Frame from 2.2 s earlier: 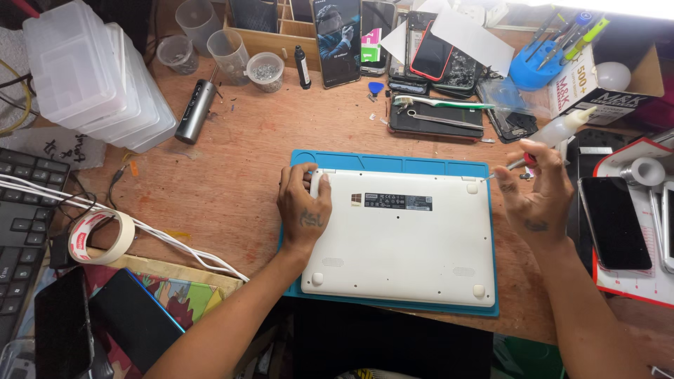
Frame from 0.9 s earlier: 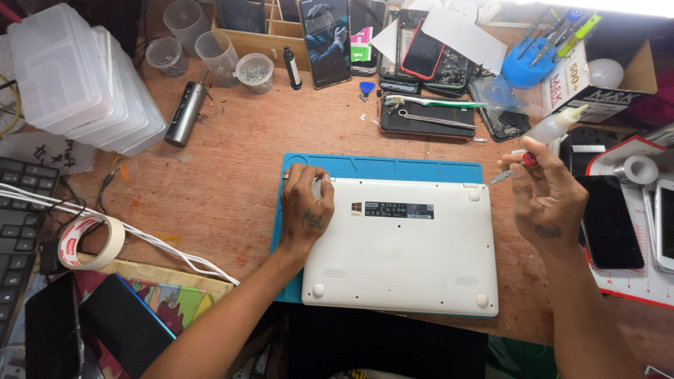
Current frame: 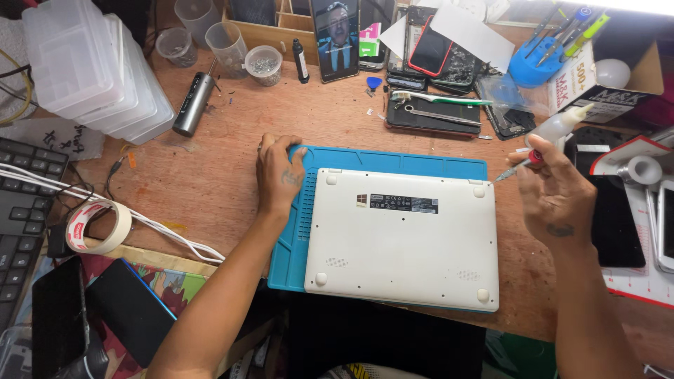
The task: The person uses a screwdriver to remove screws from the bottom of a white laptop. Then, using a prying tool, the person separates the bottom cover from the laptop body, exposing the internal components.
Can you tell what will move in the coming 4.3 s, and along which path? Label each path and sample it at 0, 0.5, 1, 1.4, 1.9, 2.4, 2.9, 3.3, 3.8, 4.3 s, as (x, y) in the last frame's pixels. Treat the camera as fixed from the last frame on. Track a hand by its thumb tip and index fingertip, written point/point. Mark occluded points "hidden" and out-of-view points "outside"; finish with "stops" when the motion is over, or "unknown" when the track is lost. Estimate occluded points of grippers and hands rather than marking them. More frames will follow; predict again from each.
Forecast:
red-capped precision screwdriver: (519, 166) (519, 171) (530, 166) (519, 172) (454, 201) (471, 191) (473, 185) (485, 171) (477, 174) (471, 170)
left hand: (304, 151)/(299, 144) (303, 146)/(299, 146) (389, 201)/(390, 193) (410, 212)/(408, 203) (413, 218)/(411, 214) (302, 155)/(304, 152) (287, 164)/(300, 149) (365, 180)/(369, 170) (406, 240)/(407, 212) (404, 237)/(407, 208)
right hand: (520, 175)/(533, 146) (507, 167)/(527, 144) (523, 166)/(544, 139) (523, 172)/(548, 147) (464, 202)/(483, 178) (480, 194)/(506, 175) (481, 189)/(505, 171) (485, 172)/(506, 147) (476, 171)/(493, 147) (471, 167)/(487, 144)

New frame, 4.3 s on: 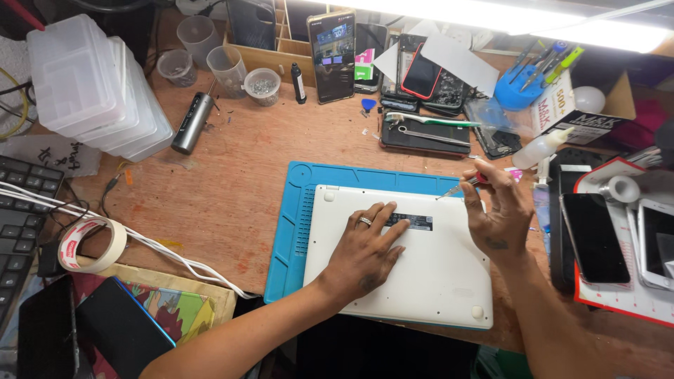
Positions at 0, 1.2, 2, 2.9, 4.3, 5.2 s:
red-capped precision screwdriver: (463, 186) (453, 191) (457, 191) (460, 188) (453, 198) (449, 203)
left hand: (401, 251)/(403, 223) (401, 252)/(405, 225) (402, 251)/(405, 224) (403, 252)/(407, 224) (397, 229)/(392, 208) (293, 183)/(301, 178)
right hand: (463, 183)/(477, 162) (451, 188)/(460, 168) (461, 189)/(469, 169) (462, 192)/(472, 166) (464, 201)/(485, 173) (458, 207)/(481, 181)

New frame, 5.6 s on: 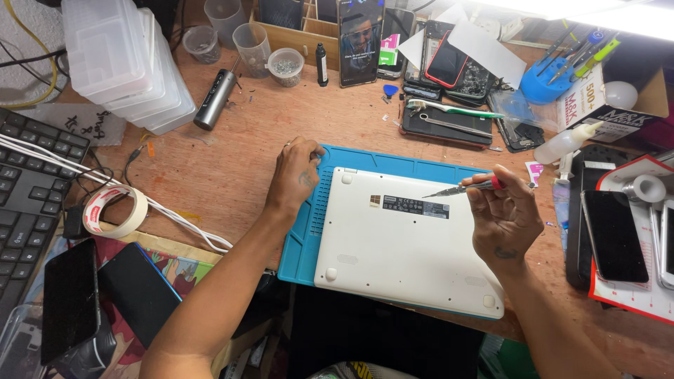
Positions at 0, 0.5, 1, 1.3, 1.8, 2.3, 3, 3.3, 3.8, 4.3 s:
red-capped precision screwdriver: (463, 189) (416, 172) (342, 162) (338, 157) (335, 160) (335, 157) (338, 158) (340, 159) (344, 154) (345, 155)
left hand: (316, 160)/(323, 156) (336, 165)/(339, 159) (337, 168)/(340, 169) (337, 170)/(339, 168) (336, 171)/(338, 168) (337, 170)/(338, 168) (337, 169)/(339, 167) (338, 169)/(340, 167) (331, 163)/(342, 166) (332, 163)/(342, 167)
right hand: (471, 194)/(495, 170) (423, 176)/(436, 148) (344, 162)/(346, 136) (338, 156)/(337, 129) (328, 163)/(329, 138) (334, 164)/(329, 137) (336, 159)/(336, 134) (338, 159)/(337, 133) (343, 166)/(348, 125) (341, 161)/(343, 130)

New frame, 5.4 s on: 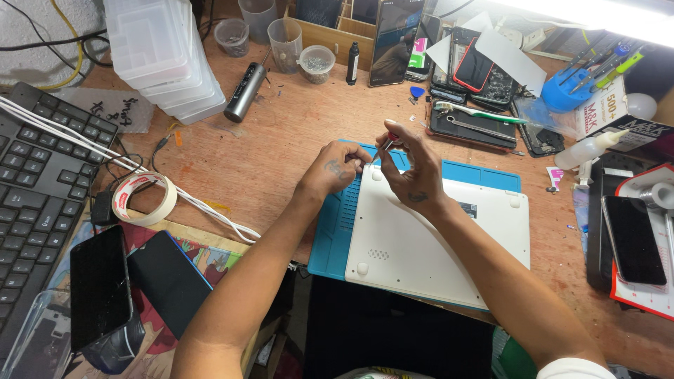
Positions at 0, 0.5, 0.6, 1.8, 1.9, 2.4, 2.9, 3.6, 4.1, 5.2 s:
red-capped precision screwdriver: (383, 149) (383, 149) (383, 149) (379, 149) (380, 149) (385, 147) (403, 134) (381, 208) (370, 206) (372, 209)
left hand: (360, 161)/(369, 160) (360, 161)/(369, 163) (360, 161)/(369, 163) (358, 161)/(369, 163) (357, 162)/(368, 164) (358, 159)/(370, 163) (354, 155)/(356, 154) (372, 170)/(369, 163) stops
right hand: (380, 155)/(388, 122) (375, 155)/(386, 124) (376, 154)/(387, 122) (378, 151)/(381, 122) (380, 154)/(384, 123) (386, 150)/(392, 119) (403, 136)/(420, 107) (383, 214)/(388, 187) (366, 205)/(370, 181) (369, 216)/(366, 194)

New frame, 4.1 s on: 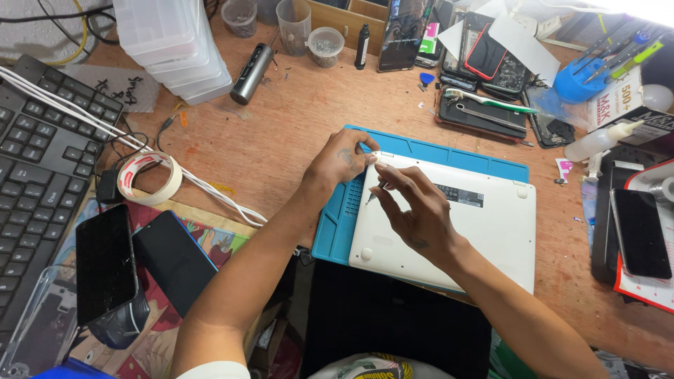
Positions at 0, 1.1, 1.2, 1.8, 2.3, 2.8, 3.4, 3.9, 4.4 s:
red-capped precision screwdriver: (377, 192) (379, 194) (378, 194) (381, 194) (379, 195) (382, 194) (387, 188) (437, 157) (452, 151)
left hand: (376, 156)/(375, 149) (377, 160)/(376, 151) (377, 158)/(377, 150) (378, 158)/(378, 151) (379, 159)/(377, 150) (377, 159)/(377, 151) (375, 157)/(376, 146) (398, 178)/(396, 172) (355, 135)/(358, 132)
right hand: (373, 191)/(378, 166) (375, 202)/(373, 179) (379, 204)/(376, 179) (378, 199)/(379, 177) (370, 211)/(374, 183) (377, 201)/(377, 177) (389, 191)/(396, 165) (445, 157)/(470, 129) (464, 151)/(494, 124)

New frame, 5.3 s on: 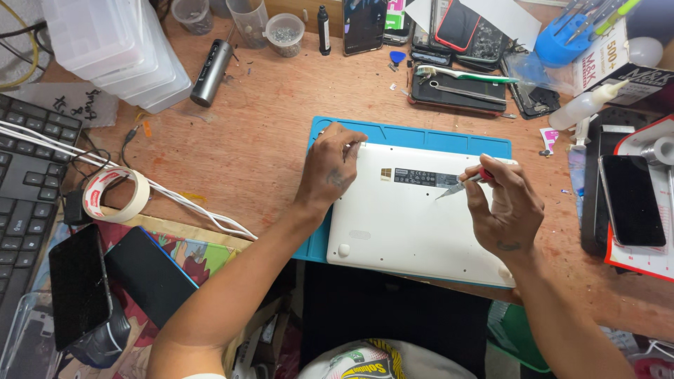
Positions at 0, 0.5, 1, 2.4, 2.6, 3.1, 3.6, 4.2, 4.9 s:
red-capped precision screwdriver: (463, 184) (389, 254) (337, 254) (319, 265) (322, 264) stops
left hand: (359, 144)/(365, 140) (350, 149)/(356, 146) (333, 153)/(342, 144) (326, 261)/(326, 251) (329, 259)/(327, 254) (330, 261)/(328, 245) (333, 264)/(321, 253) (318, 276)/(316, 248) (318, 266)/(318, 245)
right hand: (468, 183)/(483, 157) (393, 261)/(399, 239) (340, 253)/(339, 233) (327, 273)/(315, 255) (325, 268)/(314, 252) (334, 269)/(317, 249) (320, 283)/(314, 257) (325, 271)/(315, 253) (324, 271)/(320, 254)

